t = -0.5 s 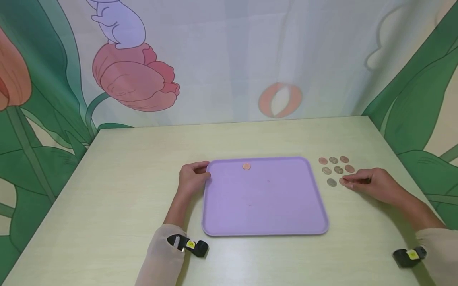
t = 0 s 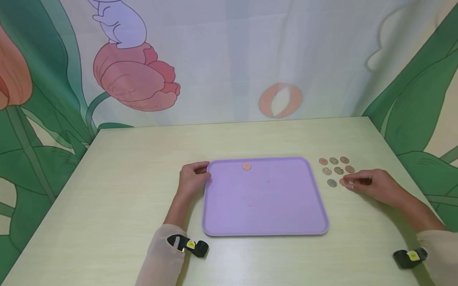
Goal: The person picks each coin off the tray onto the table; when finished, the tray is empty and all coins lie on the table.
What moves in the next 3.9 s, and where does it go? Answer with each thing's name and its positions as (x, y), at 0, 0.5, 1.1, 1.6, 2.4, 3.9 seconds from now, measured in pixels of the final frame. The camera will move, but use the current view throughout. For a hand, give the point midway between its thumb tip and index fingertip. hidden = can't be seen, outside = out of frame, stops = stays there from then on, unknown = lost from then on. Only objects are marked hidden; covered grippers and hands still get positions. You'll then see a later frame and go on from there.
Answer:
small copper coin: (247, 167) (247, 167) (247, 167) (247, 167) (247, 172) (259, 173)
right hand: (338, 179) (333, 175) (286, 166) (250, 165) (246, 170) (256, 169)

